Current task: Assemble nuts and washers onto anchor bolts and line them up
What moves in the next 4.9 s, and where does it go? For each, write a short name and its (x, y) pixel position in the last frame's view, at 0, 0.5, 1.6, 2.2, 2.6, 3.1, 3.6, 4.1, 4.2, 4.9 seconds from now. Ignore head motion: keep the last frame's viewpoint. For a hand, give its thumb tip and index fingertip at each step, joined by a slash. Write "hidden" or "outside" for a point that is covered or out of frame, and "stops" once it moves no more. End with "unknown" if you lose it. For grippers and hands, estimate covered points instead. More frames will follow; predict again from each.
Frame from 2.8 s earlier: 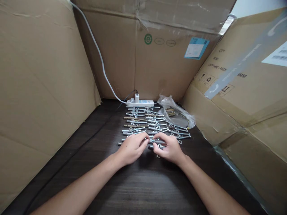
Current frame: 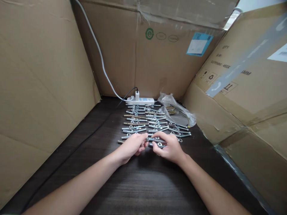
silver anchor bolt: (156, 140) (155, 140) (156, 139) (169, 134) (177, 131) (185, 140) (184, 139) (186, 138) stops
silver hex nut: (147, 140) (146, 140) (144, 143) hidden hidden hidden hidden hidden hidden (188, 146)
silver washer: hidden (148, 140) (148, 138) hidden hidden hidden hidden hidden hidden (182, 146)
left hand: (149, 134)/(146, 146) (148, 135)/(148, 144) (148, 137)/(150, 142) (156, 141)/(154, 148) (161, 137)/(160, 138) (179, 141)/(177, 140) (180, 140)/(181, 139) (193, 156)/(192, 155) (194, 160)/(193, 159) (178, 140)/(179, 142)
right hand: (154, 144)/(153, 139) (152, 143)/(146, 138) (152, 141)/(148, 137) (147, 150)/(144, 137) (184, 135)/(178, 131) (191, 144)/(184, 141) (190, 140)/(184, 138) (195, 136)/(191, 136) (195, 136)/(191, 136) (194, 142)/(191, 145)

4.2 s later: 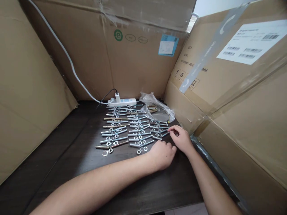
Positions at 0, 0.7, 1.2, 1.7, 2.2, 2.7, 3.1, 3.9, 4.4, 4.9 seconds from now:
brass-colored anchor bolt: hidden hidden hidden hidden (152, 111) (157, 113) (128, 136) (130, 143) (130, 146) (130, 143)
brass-colored hex nut: hidden hidden hidden hidden hidden hidden (125, 136) (124, 141) (124, 146) (124, 143)
left hand: (171, 154)/(171, 153) (156, 138)/(157, 139) (154, 145)/(156, 145) (131, 144)/(138, 142) (115, 141)/(121, 141) (116, 141)/(122, 142) (118, 140)/(123, 136) (122, 145)/(125, 143) (122, 144)/(122, 150) (121, 148)/(126, 143)
right hand: (172, 131)/(169, 132) (171, 137)/(168, 140) (169, 139)/(164, 143) (167, 134)/(163, 137) (154, 112)/(150, 112) (156, 114)/(155, 113) (130, 139)/(128, 137) (127, 147)/(128, 146) (127, 150)/(130, 152) (128, 149)/(126, 145)

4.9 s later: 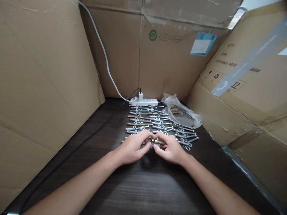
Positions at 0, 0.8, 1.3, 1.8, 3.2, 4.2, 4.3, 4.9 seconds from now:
left hand: (150, 145)/(154, 141) (151, 144)/(154, 141) (151, 143)/(152, 145) (149, 142)/(155, 142) (149, 141)/(149, 147) (147, 141)/(153, 140) (148, 142)/(154, 142) (147, 143)/(152, 143)

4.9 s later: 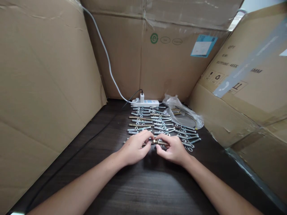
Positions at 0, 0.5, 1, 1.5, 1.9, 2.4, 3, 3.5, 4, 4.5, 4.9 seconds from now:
brass-colored anchor bolt: (161, 142) (161, 142) (160, 144) (155, 143) (155, 143) (156, 144) (158, 142) (159, 142) (158, 142) (162, 141) (151, 156)
brass-colored hex nut: (154, 142) (153, 141) (153, 143) hidden hidden hidden (143, 145) hidden hidden hidden hidden
thin spring washer: (156, 142) (156, 141) (155, 144) (150, 141) hidden hidden hidden hidden hidden hidden hidden
wide flat washer: (157, 142) (157, 141) (156, 144) (151, 142) hidden hidden hidden hidden hidden hidden hidden
brass-colored bolt sleeve: hidden hidden hidden hidden hidden hidden hidden (152, 139) (153, 140) (141, 145) (139, 155)
left hand: (150, 143)/(154, 144) (152, 146)/(155, 142) (153, 144)/(149, 150) (151, 138)/(152, 144) (150, 139)/(151, 144) (151, 140)/(152, 144) (150, 139)/(149, 143) (152, 136)/(150, 144) (155, 138)/(150, 145) (138, 141)/(134, 147) (137, 156)/(136, 157)
right hand: (158, 147)/(155, 142) (158, 147)/(155, 141) (157, 150)/(153, 144) (153, 147)/(148, 138) (154, 146)/(148, 139) (153, 147)/(148, 137) (153, 144)/(155, 143) (157, 143)/(157, 144) (154, 144)/(151, 141) (160, 141)/(162, 144) (149, 159)/(146, 155)

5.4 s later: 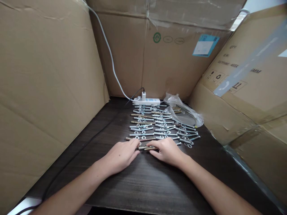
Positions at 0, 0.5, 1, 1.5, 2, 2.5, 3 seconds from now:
brass-colored hex nut: hidden hidden (134, 148) (131, 156) stops
wide flat washer: hidden hidden hidden hidden (124, 160) (125, 159) (131, 160)
left hand: (139, 151)/(138, 151) (138, 152)/(139, 155) (133, 148)/(138, 149) (127, 150)/(137, 154) (131, 157)/(135, 155) (129, 153)/(135, 151) (132, 147)/(136, 149)

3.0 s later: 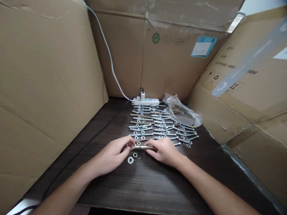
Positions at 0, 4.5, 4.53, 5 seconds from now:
left hand: (131, 147)/(135, 149) (128, 131)/(127, 136) stops

